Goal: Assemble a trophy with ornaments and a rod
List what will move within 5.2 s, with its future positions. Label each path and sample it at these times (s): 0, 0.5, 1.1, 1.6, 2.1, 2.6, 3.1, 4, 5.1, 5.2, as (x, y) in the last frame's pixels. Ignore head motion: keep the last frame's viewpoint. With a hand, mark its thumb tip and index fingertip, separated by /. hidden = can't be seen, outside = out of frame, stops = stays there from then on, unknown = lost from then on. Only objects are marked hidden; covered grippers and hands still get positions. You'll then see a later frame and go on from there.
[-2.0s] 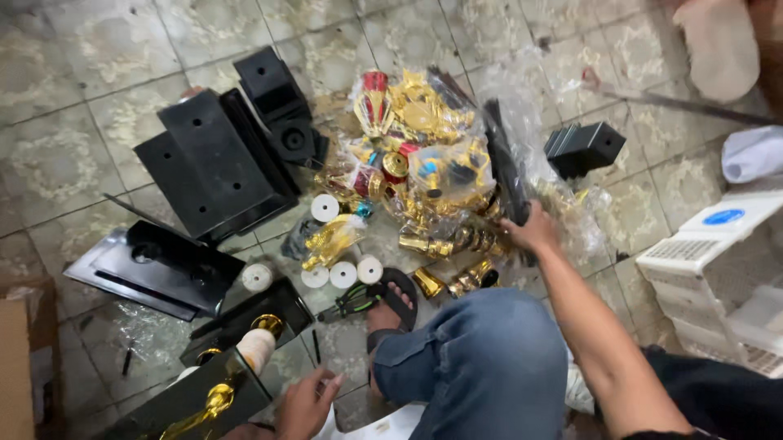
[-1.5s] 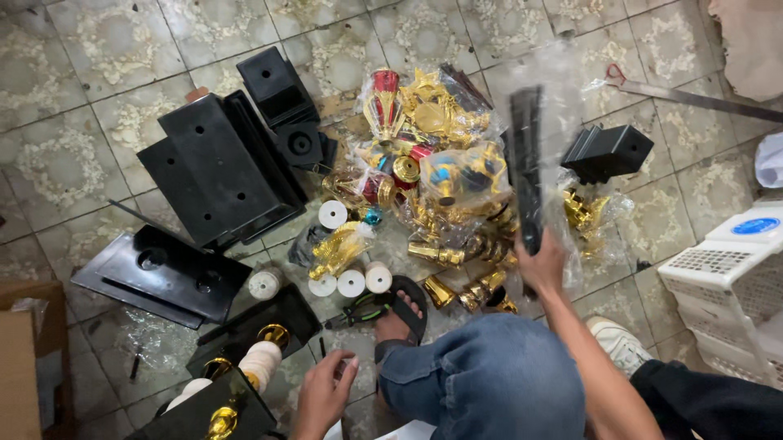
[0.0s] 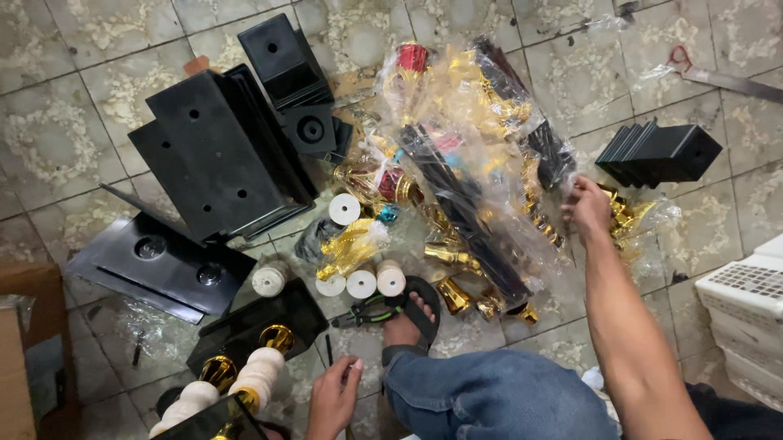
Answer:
large clear bag of black rods: (462, 214) (462, 214) (462, 214) (462, 214) (462, 214) (462, 214) (462, 214) (457, 216) (496, 197) (497, 203)
thin black rod: hidden hidden (634, 251) (721, 266) (593, 265) (492, 265) (524, 254) (578, 238) (605, 210) (615, 207)
small bag of gold winged figures: (350, 248) (350, 248) (350, 248) (350, 248) (348, 248) (365, 318) (372, 388) (373, 367) (334, 270) (335, 273)
left hand: (361, 370)/(363, 374) (355, 369)/(354, 389) (358, 369)/(359, 385) (381, 398)/(382, 396) (370, 422)/(370, 401) (369, 389)/(354, 372) (400, 384)/(389, 370) (384, 408)/(378, 407) (342, 300)/(319, 283) (346, 303)/(315, 288)
right hand: (581, 198)/(575, 183) (561, 201)/(567, 189) (674, 270)/(668, 278) outside (367, 260)/(373, 224) (407, 312)/(388, 323) (393, 378)/(364, 348) (458, 275)/(467, 272) (491, 189)/(498, 163) (483, 193)/(495, 174)

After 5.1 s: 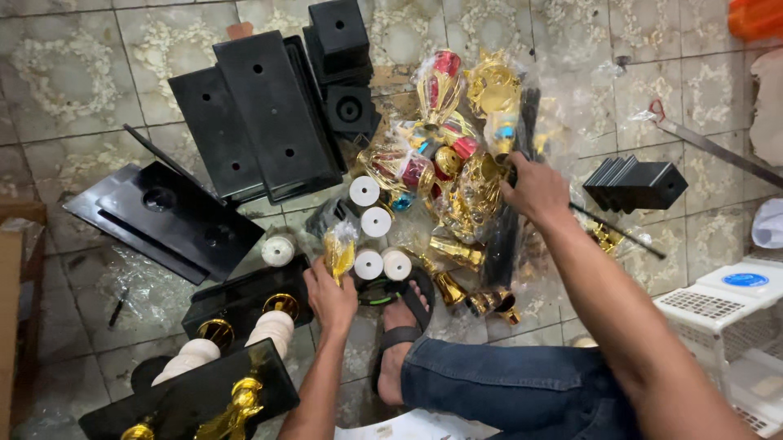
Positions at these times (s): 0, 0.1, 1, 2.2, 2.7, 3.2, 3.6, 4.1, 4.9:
large clear bag of black rods: (514, 196) (515, 200) (510, 270) stops
thin black rod: (599, 221) (609, 219) (579, 208) hidden hidden hidden hidden hidden (374, 260)
small bag of gold winged figures: (339, 252) (340, 255) (362, 305) stops
bunch of gold star toppers: (492, 86) (492, 86) (492, 86) (377, 176) (160, 160) (141, 218) (113, 229) (106, 240) (218, 124)
clear plastic wrapper: hidden hidden hidden (354, 360) outside outside outside outside (49, 305)
left hand: (345, 281)/(325, 262) (348, 284)/(320, 265) (401, 344)/(395, 331) outside/(239, 416) outside outside/(59, 311) outside outside (115, 358)/(9, 335)
right hand: (502, 191)/(510, 170) (494, 194)/(505, 180) (487, 212)/(479, 195) (455, 202)/(474, 205) outside/(80, 435) outside outside (151, 401)/(168, 370) (144, 270)/(148, 269)

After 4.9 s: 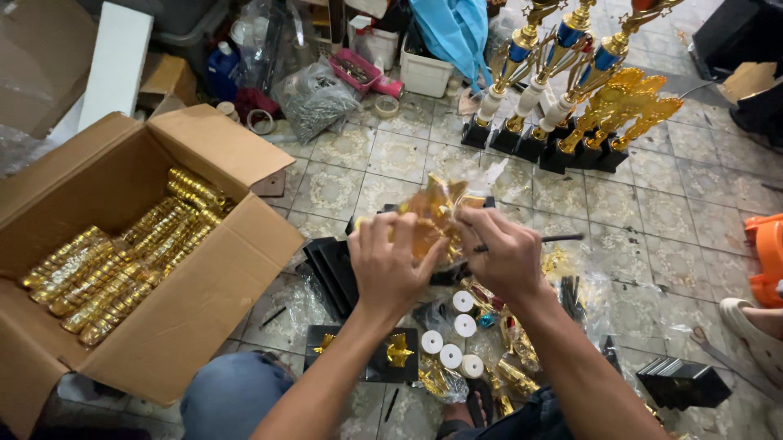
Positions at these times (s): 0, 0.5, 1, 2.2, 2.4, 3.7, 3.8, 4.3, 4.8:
thin black rod: (532, 241) (533, 257) hidden (547, 258) (595, 259) (566, 267) (596, 262) (667, 304) (658, 318)
bunch of gold star toppers: (431, 222) (437, 226) (432, 223) (452, 241) (445, 244) (534, 228) (566, 221) (615, 258) (599, 293)
clear plastic wrapper: (431, 227) (438, 228) (436, 227) (466, 235) (445, 245) (419, 215) (400, 201) (505, 286) hidden
left hand: (444, 246)/(414, 232) (433, 244)/(430, 251) (432, 249)/(427, 261) (408, 232)/(412, 245) (404, 236)/(411, 244) (341, 215)/(350, 223) (320, 212)/(326, 219) (498, 298)/(494, 302) (542, 282)/(529, 285)
right hand: (456, 229)/(459, 229) (455, 218)/(456, 222) (457, 220)/(459, 213) (586, 198)/(566, 170) (591, 202)/(575, 199) (582, 194)/(584, 204) (620, 193)/(621, 199) (666, 231)/(665, 242) (623, 266)/(626, 272)

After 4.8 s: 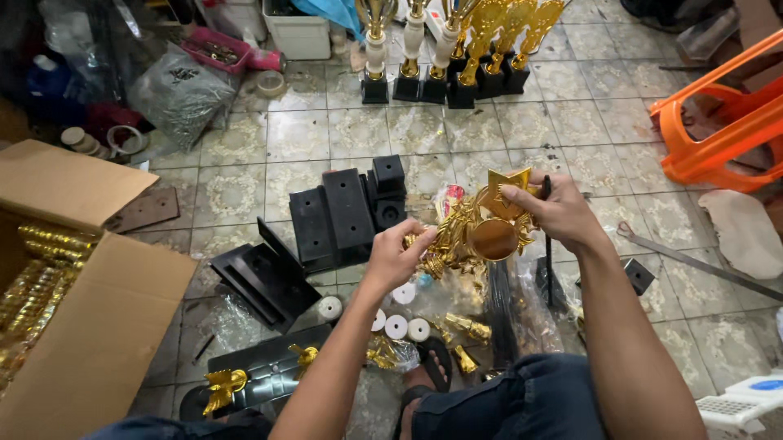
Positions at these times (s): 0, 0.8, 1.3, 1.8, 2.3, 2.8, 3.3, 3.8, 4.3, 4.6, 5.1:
thin black rod: (548, 244) (538, 264) (534, 272) (368, 168) (304, 247) (295, 262) (307, 262) (315, 262) (313, 268) (313, 251) (315, 242)
bunch of gold star toppers: (492, 235) (470, 265) (440, 308) stops
gold star topper with round disc: hidden (355, 161) (312, 198) (136, 193) (49, 223) (48, 227) (53, 231) (51, 230) (59, 223) (34, 246) (33, 245)
left hand: (438, 240)/(429, 245) (348, 222)/(361, 238) (302, 249)/(317, 267) (205, 237)/(212, 236) (128, 238)/(144, 232) (128, 244)/(144, 239) (132, 246)/(151, 241) (136, 254)/(153, 247) (145, 252)/(165, 247) (124, 259)/(135, 249) (125, 258)/(134, 248)
right hand: (507, 201)/(512, 207) (469, 256)/(474, 247) (444, 265)/(453, 262) (453, 211)/(414, 216) (378, 291)/(367, 265) (383, 293)/(374, 271) (383, 294)/(377, 271) (397, 276)/(401, 304) (391, 289)/(400, 323) (400, 274)/(400, 267) (408, 262)/(406, 260)

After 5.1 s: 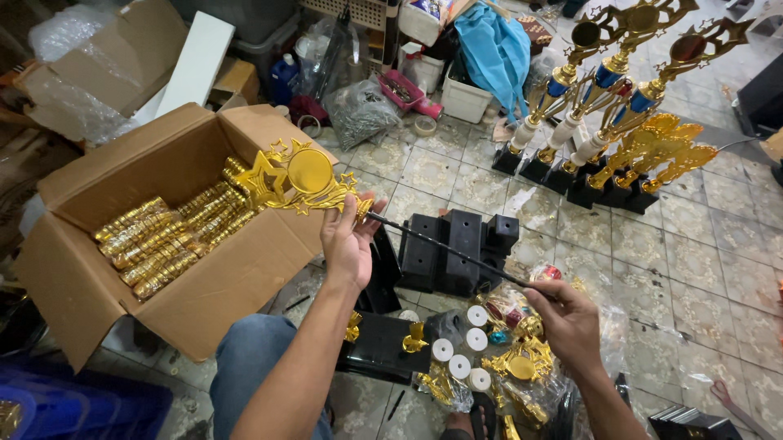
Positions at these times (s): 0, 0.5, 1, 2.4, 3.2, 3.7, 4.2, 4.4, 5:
thin black rod: (458, 254) (458, 255) (461, 258) (422, 290) (437, 274) (446, 273) (404, 275) (403, 280) (412, 276)
gold star topper with round disc: (310, 172) (312, 174) (316, 178) (283, 187) (283, 200) (319, 186) (295, 199) (295, 202) (292, 183)
blue and gold cup ornament: (498, 336) (498, 336) (498, 336) (498, 336) (498, 336) (498, 336) (498, 336) (497, 341) (493, 355)
left hand: (351, 204)/(355, 200) (352, 207)/(358, 204) (359, 209)/(364, 207) (285, 199)/(324, 233) (284, 211)/(333, 233) (362, 212)/(370, 218) (318, 211)/(313, 219) (316, 211)/(312, 219) (322, 210)/(319, 215)
right hand: (532, 303)/(528, 301) (531, 304)/(528, 298) (530, 303)/(531, 289) (475, 335)/(480, 328) (502, 308)/(503, 309) (521, 304)/(500, 319) (507, 356)/(489, 332) (502, 350)/(485, 328) (487, 375)/(492, 342)

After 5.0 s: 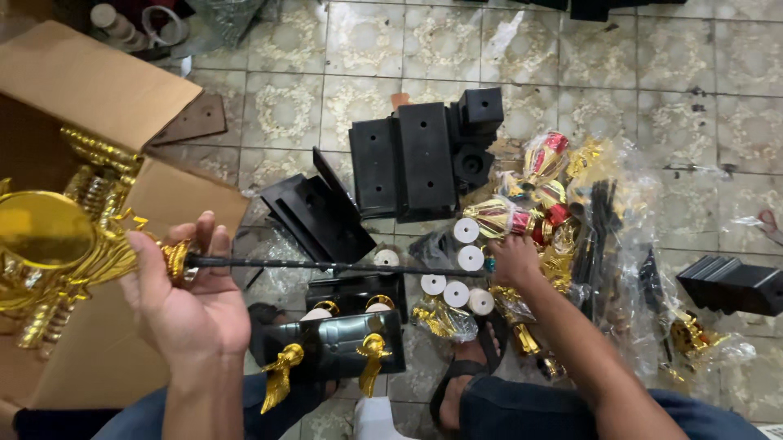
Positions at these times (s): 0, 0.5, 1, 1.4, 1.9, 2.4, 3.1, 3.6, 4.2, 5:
thin black rod: (343, 266) (339, 269) (368, 248) (399, 282) (432, 375) (440, 269) (404, 211) (408, 217) (363, 184) (330, 217)
gold star topper with round disc: (43, 229) (37, 230) (25, 240) outside (3, 439) (109, 359) (155, 291) (187, 322) (264, 219) (291, 177)
blue and gold cup ornament: (492, 263) (500, 259) (560, 224) (571, 225) (560, 204) (611, 176) (643, 157) (636, 145) (443, 334) outside
left hand: (138, 243)/(148, 242) (137, 243)/(141, 238) (125, 244)/(131, 241) (75, 297)/(122, 286) (189, 420)/(223, 373) (245, 327)/(290, 289) (225, 272)/(279, 243) (245, 297)/(303, 256) (269, 206)/(308, 201) (283, 196)/(317, 205)
right hand: (488, 285)/(489, 246) (489, 292)/(502, 238) (555, 208)/(551, 225) (603, 199)/(562, 230) (552, 196)/(555, 193) (597, 189)/(635, 150) (568, 188)/(737, 119) (559, 170)/(744, 100) (391, 350)/(513, 320) outside

